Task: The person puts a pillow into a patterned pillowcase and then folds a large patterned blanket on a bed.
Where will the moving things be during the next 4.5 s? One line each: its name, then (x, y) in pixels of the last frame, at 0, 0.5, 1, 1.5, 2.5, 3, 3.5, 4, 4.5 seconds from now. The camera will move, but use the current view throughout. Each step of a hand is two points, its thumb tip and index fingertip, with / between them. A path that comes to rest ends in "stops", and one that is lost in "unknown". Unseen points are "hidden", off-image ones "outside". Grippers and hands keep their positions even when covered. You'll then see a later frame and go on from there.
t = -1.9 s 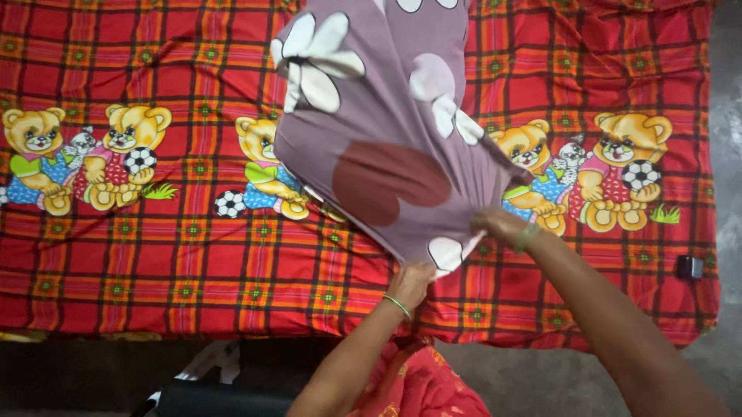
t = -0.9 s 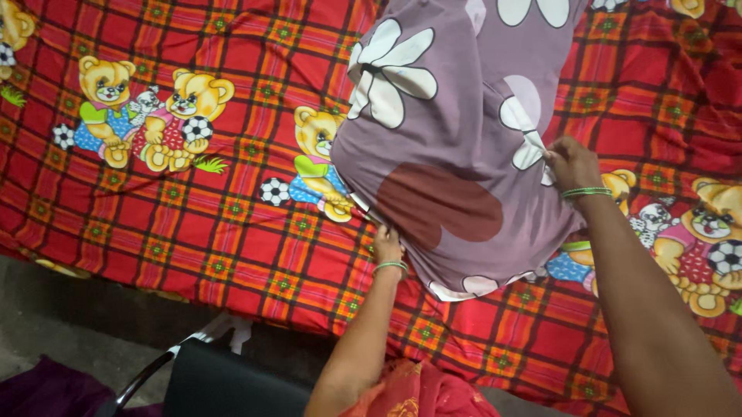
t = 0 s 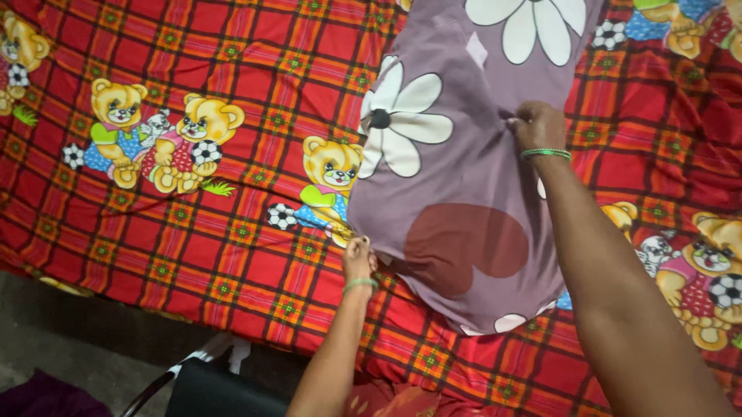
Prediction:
mauve pillow with daisy and dark red heart: (450, 191) (448, 211) (442, 207) (430, 203) (437, 193) (359, 134) outside (612, 82) (537, 125)
left hand: (365, 239)/(367, 245) (339, 212)/(345, 213) (345, 262)/(343, 258) (452, 317)/(447, 315) (326, 259)/(363, 254) outside outside (477, 234)/(448, 242) (431, 149)/(426, 152)
right hand: (510, 123)/(513, 116) (400, 134)/(397, 129) (519, 149)/(516, 138) (589, 247)/(599, 230) (688, 99)/(660, 117) unknown

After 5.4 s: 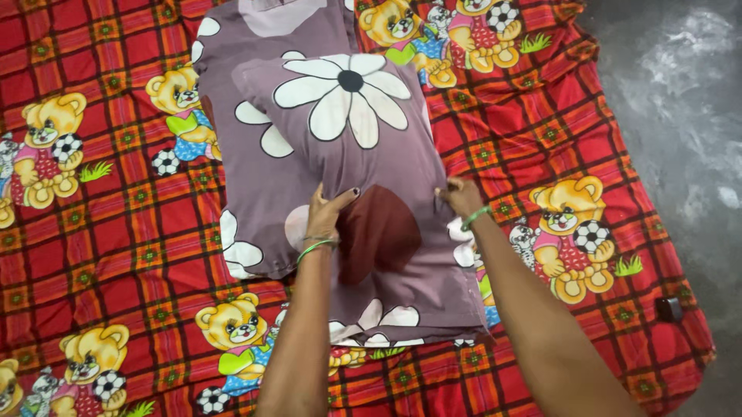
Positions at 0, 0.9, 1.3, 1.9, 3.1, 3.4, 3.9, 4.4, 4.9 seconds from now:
mauve pillow with daisy and dark red heart: (371, 191) (312, 191) (301, 190) stops
red plaid teddy bear blanket: (145, 226) (145, 226) (145, 226) (145, 226) (145, 226) (523, 159) (540, 162) (474, 178) (469, 185)
small black box: (668, 309) (668, 309) (668, 309) (658, 300) (623, 257) hidden hidden hidden hidden
left hand: (352, 195)/(323, 184) (337, 256)/(325, 229) (449, 331)/(459, 312) (576, 319)/(588, 304) (667, 261)/(676, 245) (649, 255)/(656, 254) (635, 258)/(656, 254) (576, 274)/(583, 267) (547, 291)/(520, 256)
right hand: (435, 191)/(440, 192) (427, 258)/(422, 246) (522, 320)/(518, 315) (649, 309)/(663, 289) (623, 263)/(628, 252) (648, 256)/(640, 251) (676, 279)/(674, 272) (645, 327)/(675, 308) (537, 368)/(537, 345)

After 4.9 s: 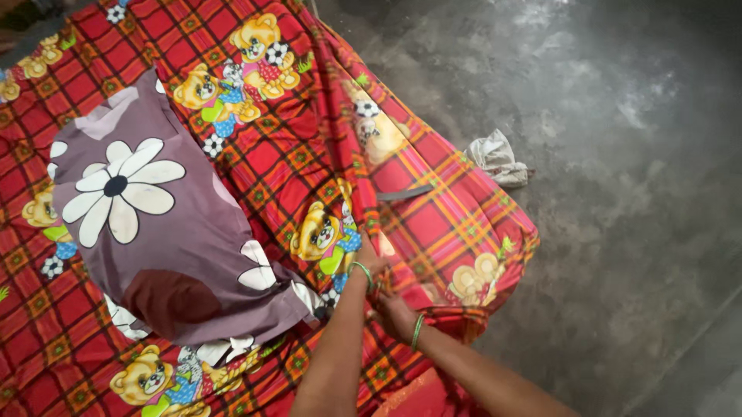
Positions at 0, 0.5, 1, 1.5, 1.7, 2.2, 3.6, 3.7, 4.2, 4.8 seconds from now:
mauve pillow with daisy and dark red heart: (162, 237) (162, 237) (162, 237) (162, 237) (162, 237) (162, 237) (162, 237) (162, 237) (162, 237) (185, 244)
red plaid teddy bear blanket: (272, 185) (275, 193) (280, 184) (293, 184) (293, 181) (294, 182) (64, 345) (69, 342) (64, 336) (54, 342)
left hand: (390, 243)/(362, 224) (386, 235)/(382, 222) (427, 319)/(418, 263) (480, 255)/(467, 214) (474, 259)/(464, 231) (456, 280)/(452, 263) (282, 356)/(275, 327) (275, 363)/(270, 334) (261, 370)/(259, 355) (151, 276)/(134, 281)
right hand: (378, 305)/(372, 286) (474, 306)/(476, 296) (374, 338)/(374, 336) (511, 259)/(512, 259) (510, 259)/(520, 259) (515, 247)/(518, 250) (280, 269)/(276, 250) (278, 276)/(275, 255) (285, 308)/(277, 279) (216, 211)/(230, 191)

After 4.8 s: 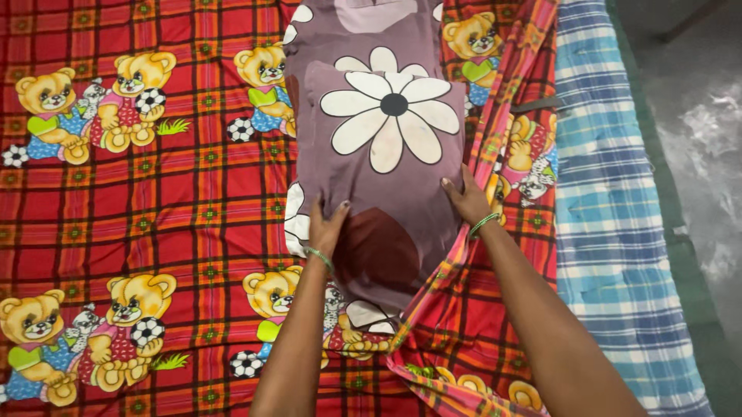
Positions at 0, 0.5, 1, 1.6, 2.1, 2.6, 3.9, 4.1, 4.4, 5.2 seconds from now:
mauve pillow with daisy and dark red heart: (385, 191) (371, 144) (363, 141) (338, 231) (480, 232) (709, 347) (685, 336) stops
mauve pillow with daisy and pale pink heart: (359, 35) (359, 35) (335, 292) (353, 86) (458, 117) (573, 152) (601, 158) stops
red plaid teddy bear blanket: (203, 203) (203, 203) (203, 203) (203, 203) (203, 203) (203, 203) (268, 204) (274, 206) (270, 205) (245, 213)
left hand: (346, 206)/(320, 198) (324, 140)/(303, 138) (291, 140)/(294, 142) (251, 233)/(264, 224) (345, 220)/(340, 194) (589, 299)/(568, 282) (442, 302)/(443, 274) (452, 262)/(432, 239) (474, 242)/(444, 206) (409, 363)/(412, 326)
right hand: (447, 181)/(463, 167) (433, 131)/(440, 130) (439, 137)/(438, 138) (421, 206)/(420, 216) (593, 217)/(567, 226) outside (500, 260)/(498, 241) (476, 279)/(474, 259) (474, 302)/(468, 285) (451, 179)/(463, 163)

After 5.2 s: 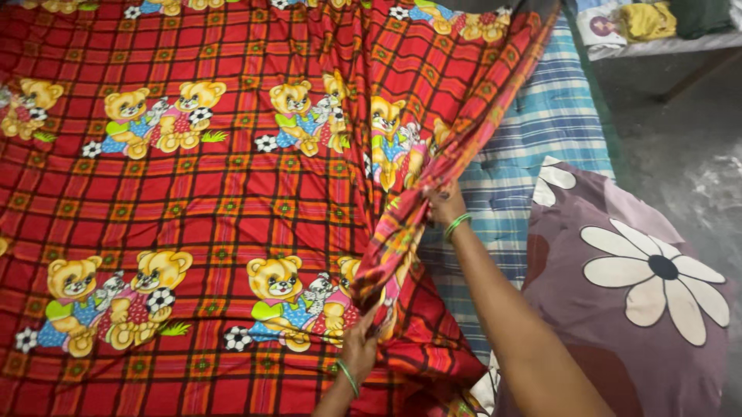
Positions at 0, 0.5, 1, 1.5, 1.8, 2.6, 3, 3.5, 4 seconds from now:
red plaid teddy bear blanket: (255, 191) (222, 197) (226, 199) (232, 202) (221, 210) (168, 248) (167, 263) (162, 261) (144, 309)
left hand: (375, 337)/(381, 304) (356, 377)/(348, 342) (301, 284)/(287, 270) (332, 290)/(327, 262) (315, 330)/(313, 303) (322, 371)/(314, 347) (278, 282)/(233, 272) (251, 303)/(226, 280) (160, 370)/(142, 341)
right hand: (430, 187)/(443, 176) (392, 226)/(390, 212) (331, 323)/(322, 316) (354, 342)/(341, 339) (368, 237)/(376, 224) (305, 292)/(296, 276) (307, 348)/(291, 343) (313, 386)/(290, 387) (364, 313)/(357, 300)

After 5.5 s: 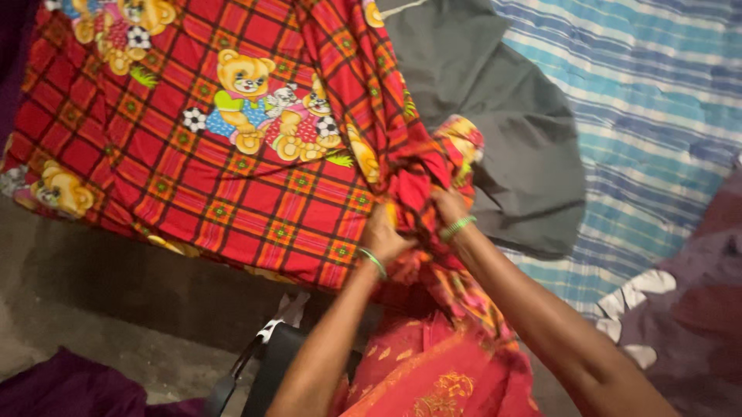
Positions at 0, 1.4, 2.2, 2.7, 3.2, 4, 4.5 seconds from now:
red plaid teddy bear blanket: (325, 151) (296, 158) (282, 146) (212, 113) (141, 86) (203, 69) (199, 50)
left hand: (422, 237)/(393, 197) (364, 231)/(341, 192) (336, 189)/(334, 173) (208, 41)/(214, 35) outside (276, 159)/(282, 127) (266, 104)/(273, 68)
right hand: (429, 192)/(425, 190) (405, 189)/(404, 175) (350, 192)/(349, 189) (237, 47)/(229, 40) outside (295, 131)/(291, 124) (289, 82)/(285, 71)

